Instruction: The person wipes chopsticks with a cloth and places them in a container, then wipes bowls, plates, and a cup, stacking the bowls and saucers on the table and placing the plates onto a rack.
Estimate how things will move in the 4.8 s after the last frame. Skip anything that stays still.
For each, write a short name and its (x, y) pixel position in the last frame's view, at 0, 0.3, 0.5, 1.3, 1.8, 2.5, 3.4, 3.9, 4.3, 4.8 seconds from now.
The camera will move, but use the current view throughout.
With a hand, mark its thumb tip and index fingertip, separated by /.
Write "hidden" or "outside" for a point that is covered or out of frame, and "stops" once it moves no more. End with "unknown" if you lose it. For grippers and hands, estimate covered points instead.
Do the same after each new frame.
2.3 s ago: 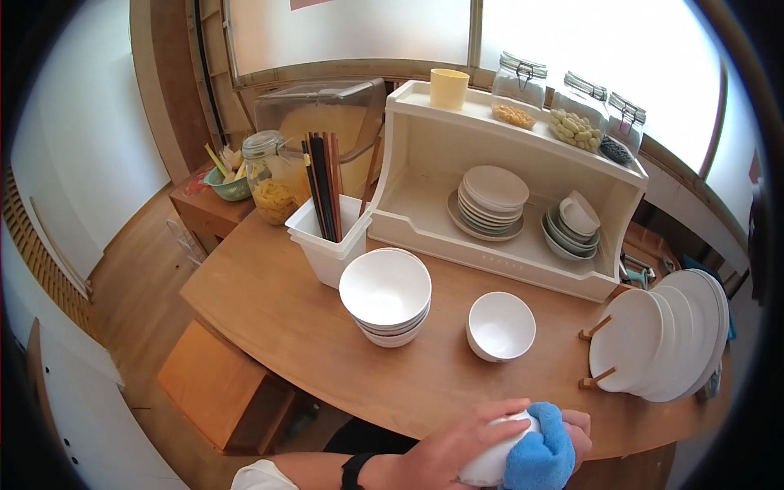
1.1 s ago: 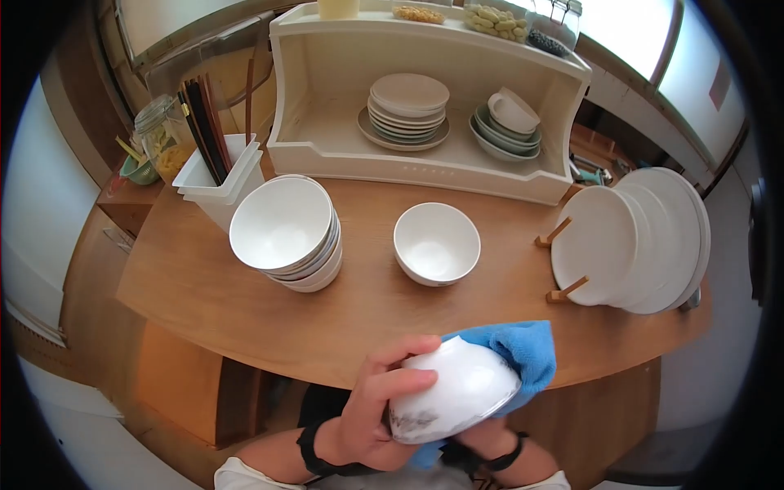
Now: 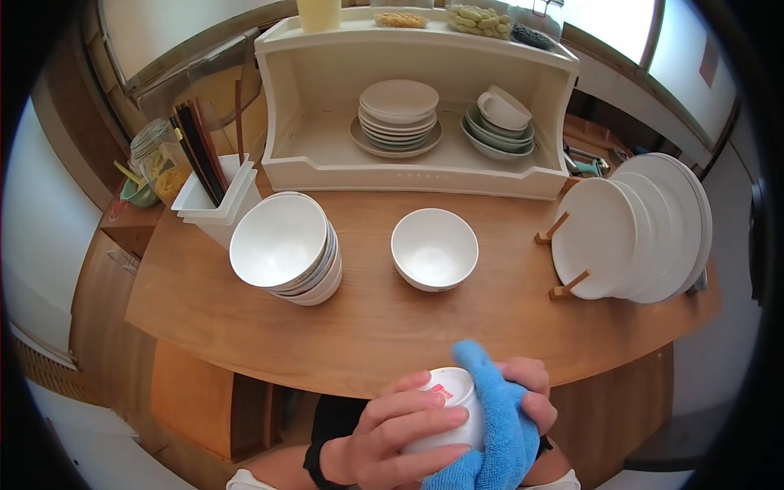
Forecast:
blue cloth: (500, 435) (503, 395) (471, 436) (462, 455) (417, 445) (507, 373) (472, 406) (459, 405) (450, 401) (370, 237)
white bowl with grey pattern: (443, 416) (372, 374) (387, 384) (370, 415) (353, 387) (444, 396) (258, 294) (273, 237) stops
left hand: (451, 461)/(454, 442) (335, 346)/(359, 321) (353, 354)/(375, 327) (348, 373)/(392, 356) (338, 365)/(389, 347) (438, 436)/(425, 376) (218, 281)/(213, 243) (230, 226)/(232, 202) (242, 227)/(240, 218) (232, 266)/(246, 232)
right hand: (474, 418)/(526, 388) (462, 412)/(458, 384) (428, 396)/(420, 362) (416, 442)/(432, 422) (420, 440)/(426, 424) (455, 402)/(473, 359) (429, 429)/(416, 403) (439, 430)/(437, 384) (434, 426)/(431, 376) (355, 255)/(357, 220)

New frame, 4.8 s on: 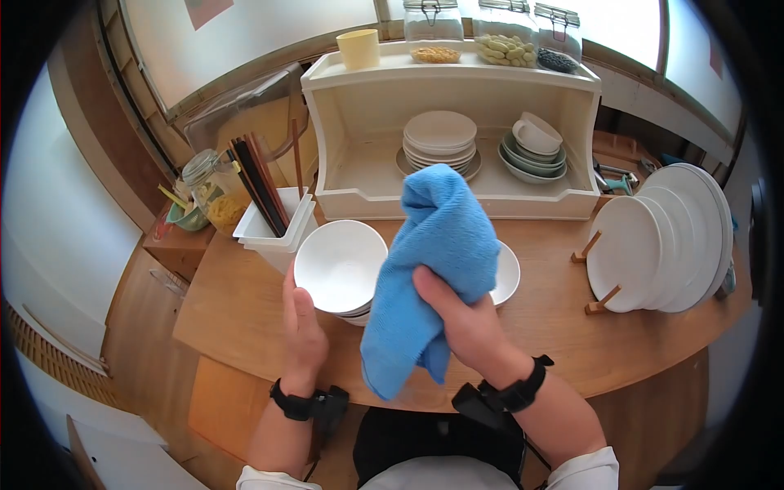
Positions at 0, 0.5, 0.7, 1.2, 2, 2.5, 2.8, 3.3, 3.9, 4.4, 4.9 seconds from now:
blue cloth: (429, 263) (394, 254) (395, 254) (512, 235) (499, 265) (506, 333) (507, 407) (511, 404) (536, 385) (557, 376) (554, 374)
white bowl with red flowers: (505, 272) (505, 272) (505, 272) (505, 272) (478, 305) (451, 361) (467, 373) (457, 369) (480, 414) (515, 419) (496, 411)
left hand: (300, 289)/(309, 259) (289, 274)/(308, 245) (292, 271)/(310, 243) (290, 292)/(297, 257) (421, 393)/(402, 333) (437, 379)/(446, 312) (478, 442)/(455, 323) (457, 444)/(449, 316) (490, 467)/(505, 377) (502, 466)/(482, 418) (481, 453)/(466, 417)
right hand: (418, 278)/(416, 248) (383, 261)/(380, 242) (381, 263)/(379, 246) (498, 266)/(503, 229) (509, 288)/(514, 256) (523, 364)/(539, 328) (480, 424)/(469, 378) (501, 448)/(484, 404) (497, 407)/(520, 339) (513, 392)/(506, 356) (492, 391)/(479, 361)

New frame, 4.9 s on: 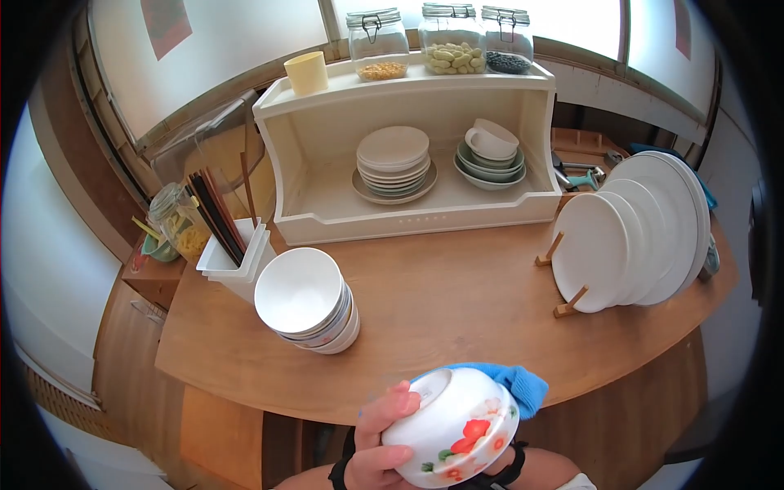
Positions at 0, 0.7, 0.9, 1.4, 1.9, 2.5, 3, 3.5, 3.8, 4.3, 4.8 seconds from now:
blue cloth: (517, 385) (502, 417) (512, 435) (485, 430) (504, 415) (496, 392) (437, 413) (459, 452) (493, 342) (476, 341) (476, 341)
white bowl with red flowers: (453, 426) (451, 429) (439, 429) (420, 435) (433, 440) (429, 400) (415, 386) (415, 422) (305, 395) (320, 396) (282, 280)
left hand: (435, 470)/(406, 437) (449, 473)/(440, 447) (412, 465)/(393, 426) (417, 467)/(379, 407) (408, 440)/(373, 419) (422, 466)/(410, 360) (443, 442)/(378, 360) (429, 473)/(363, 393) (251, 426)/(279, 356) (246, 404)/(279, 344) (241, 336)/(239, 309)
right hand: (451, 407)/(438, 376) (490, 417)/(500, 381) (469, 423)/(468, 380) (452, 444)/(462, 410) (479, 440)/(504, 391) (464, 397)/(496, 344) (437, 417)/(442, 375) (443, 461)/(432, 430) (483, 390)/(487, 336) (371, 397)/(353, 339) (306, 266)/(304, 243)

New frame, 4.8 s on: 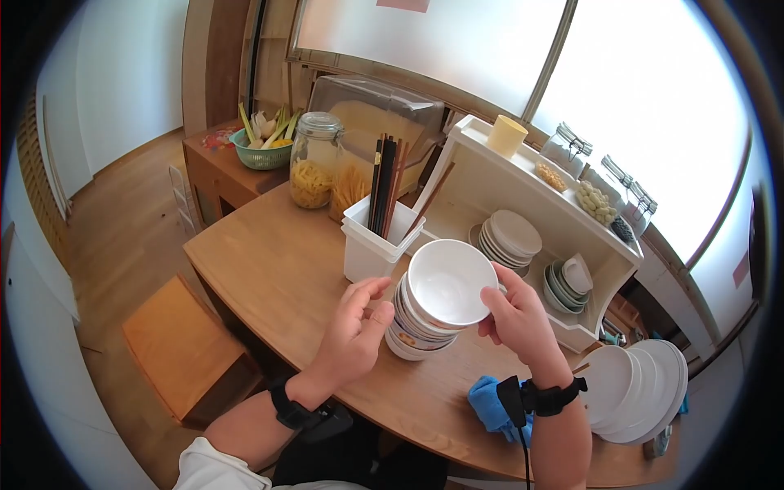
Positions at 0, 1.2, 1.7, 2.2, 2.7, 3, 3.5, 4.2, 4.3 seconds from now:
white bowl with red flowers: (450, 285) (446, 292) (458, 293) (520, 206) (490, 188) (479, 190) (466, 184) stops
stack of white patterned bowls: (415, 333) (418, 336) (428, 339) (496, 249) (472, 226) (464, 231) (458, 221) (460, 213) (460, 212)
left hand: (387, 306)/(388, 280) (407, 327)/(392, 294) (419, 314)/(410, 291) (484, 202)/(480, 209) (457, 181)/(466, 187) (449, 182)/(457, 190) (435, 183)/(443, 188) (445, 190)/(436, 193) (452, 200)/(438, 201)
right hand: (488, 291)/(480, 271) (492, 280)/(473, 288) (510, 289)/(463, 297) (561, 209)/(516, 224) (527, 192)/(492, 201) (513, 193)/(481, 204) (497, 184)/(469, 196) (483, 180)/(477, 191) (485, 182)/(476, 192)

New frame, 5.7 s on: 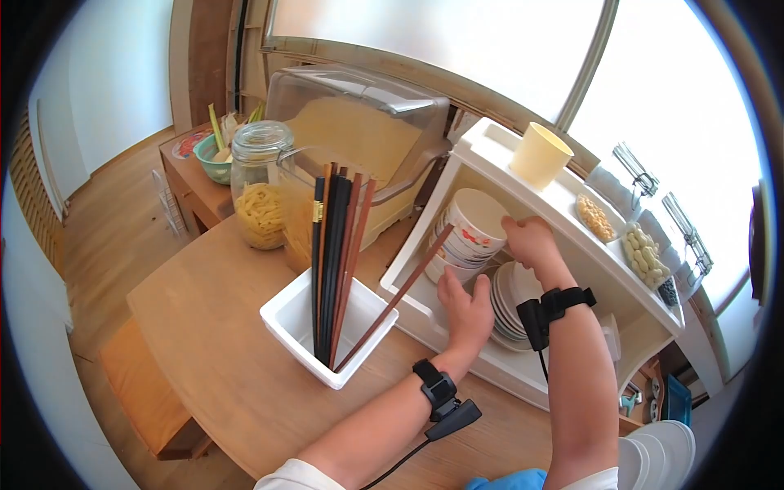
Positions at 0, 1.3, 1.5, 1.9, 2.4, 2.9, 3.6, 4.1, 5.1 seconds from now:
blue cloth: (512, 481) (512, 481) (512, 481) (512, 481) (512, 481) outside outside outside outside
stack of saucers on grey plate: (507, 314) (530, 328) (544, 340) (497, 444) (416, 459) (441, 440) stops
white saucer: (522, 288) (535, 285) (550, 291) (515, 377) (437, 407) (438, 405) (434, 396) outside outside
left hand: (484, 275)/(448, 269) (522, 282)/(505, 272) (535, 287)/(517, 276) (484, 383)/(483, 360) (398, 417)/(404, 391) (423, 398)/(412, 362) (431, 375)/(433, 362) outside outside
right hand: (506, 220)/(515, 241) (567, 304)/(553, 305) (592, 312)/(574, 312) (566, 421)/(544, 404) (474, 447)/(470, 422) outside outside outside outside

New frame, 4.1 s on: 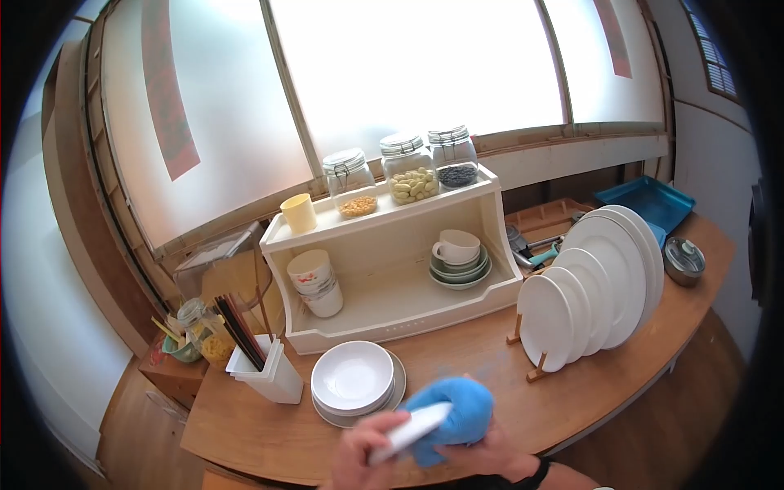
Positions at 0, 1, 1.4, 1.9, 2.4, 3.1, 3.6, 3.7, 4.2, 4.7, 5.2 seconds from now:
blue cloth: (453, 413) (477, 410) (411, 440) (363, 434) (347, 460) (448, 401) (412, 471) (413, 459) (466, 471) stops
white saucer: (410, 432) (384, 436) (391, 453) (354, 443) (359, 438) (373, 460) (337, 472) (355, 469) (402, 477) (413, 477) (404, 477)
left hand: (386, 444)/(370, 426) (348, 456)/(362, 430) (363, 489)/(356, 443) (307, 477)/(328, 438) (311, 480)/(336, 441) (330, 473)/(341, 447) outside/(313, 464) outside/(319, 474) (350, 486)/(362, 460) outside/(362, 467) outside/(368, 468)
right hand: (444, 441)/(461, 390) (449, 448)/(449, 423) (408, 460)/(420, 428) (387, 458)/(371, 432) (379, 468)/(364, 444) (447, 434)/(458, 379) outside/(391, 459) (393, 484)/(390, 455) (419, 484)/(409, 454) outside/(430, 456) (429, 487)/(428, 452)

